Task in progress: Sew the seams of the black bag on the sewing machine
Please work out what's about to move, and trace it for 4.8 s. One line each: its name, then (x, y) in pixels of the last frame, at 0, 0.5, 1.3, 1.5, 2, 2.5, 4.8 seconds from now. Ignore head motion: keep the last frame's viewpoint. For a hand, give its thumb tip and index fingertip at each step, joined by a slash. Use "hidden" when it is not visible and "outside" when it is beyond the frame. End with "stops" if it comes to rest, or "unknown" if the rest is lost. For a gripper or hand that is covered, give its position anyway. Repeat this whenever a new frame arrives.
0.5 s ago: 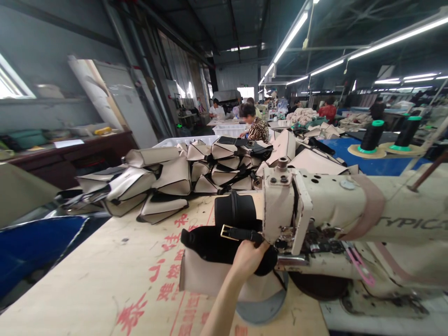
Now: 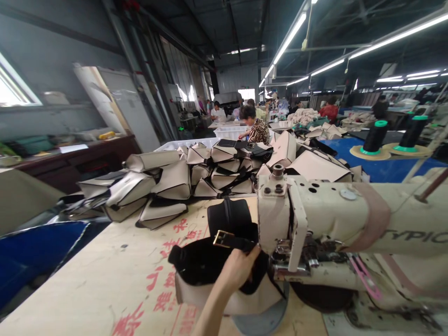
black and beige bag with buckle strap: (224, 263) (187, 278) (140, 301) (137, 323) (201, 286) outside outside
left hand: (253, 246)/(255, 260) (236, 277)/(226, 274) (187, 286)/(189, 269) (195, 306)/(203, 278) (252, 305)/(259, 299) outside outside

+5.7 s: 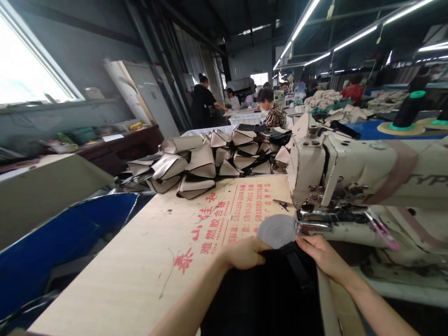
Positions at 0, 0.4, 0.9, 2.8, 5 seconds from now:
black and beige bag with buckle strap: (266, 294) (267, 284) (273, 288) (262, 308) (291, 273)
left hand: (265, 268)/(284, 270) (274, 251)/(275, 258) (274, 255)/(271, 267) unknown
right hand: (298, 240)/(299, 257) (297, 236)/(298, 254) (296, 237)/(295, 253) (299, 300)/(295, 270) (315, 281)/(301, 273)

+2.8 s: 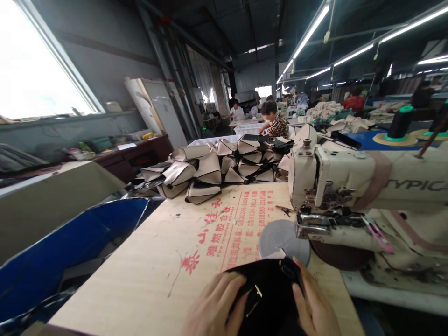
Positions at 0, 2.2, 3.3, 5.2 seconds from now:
black and beige bag with buckle strap: (265, 299) (291, 268) (300, 274) (266, 236)
right hand: (298, 293)/(295, 266) (313, 276)/(300, 268) (305, 257)/(296, 253) (298, 224)/(287, 226)

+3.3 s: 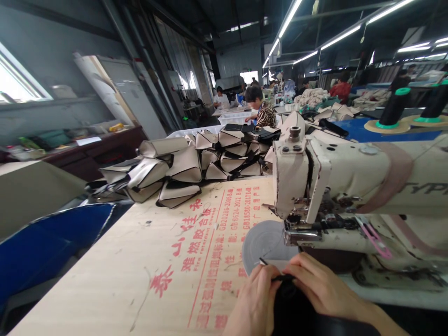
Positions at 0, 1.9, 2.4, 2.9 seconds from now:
black and beige bag with buckle strap: (290, 310) (249, 255) (225, 269) (227, 261)
right hand: (296, 283)/(284, 277) (287, 235)/(274, 236) unknown

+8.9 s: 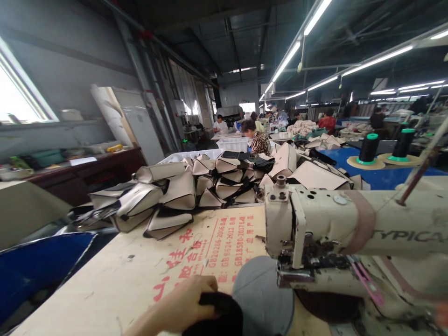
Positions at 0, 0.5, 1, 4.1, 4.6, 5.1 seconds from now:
black and beige bag with buckle strap: (214, 319) (231, 331) outside hidden hidden hidden
left hand: (219, 315)/(216, 312) (236, 319)/(247, 295) outside unknown

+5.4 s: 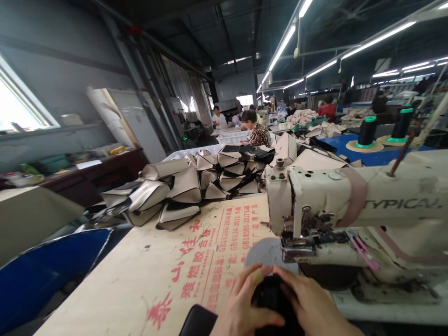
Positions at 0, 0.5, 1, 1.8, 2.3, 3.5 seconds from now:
black and beige bag with buckle strap: (262, 310) (273, 315) (279, 311) (288, 305) (284, 308) (255, 288)
left hand: (267, 311)/(281, 318) (276, 296)/(272, 278) (278, 300)/(281, 292) (283, 287)/(283, 293) (279, 273)/(282, 284) (272, 249)/(263, 258)
right hand: (284, 288)/(271, 272) (285, 286)/(275, 272) (286, 311)/(287, 306) (290, 285)/(296, 286) (286, 279)/(284, 286) (288, 258)/(278, 268)

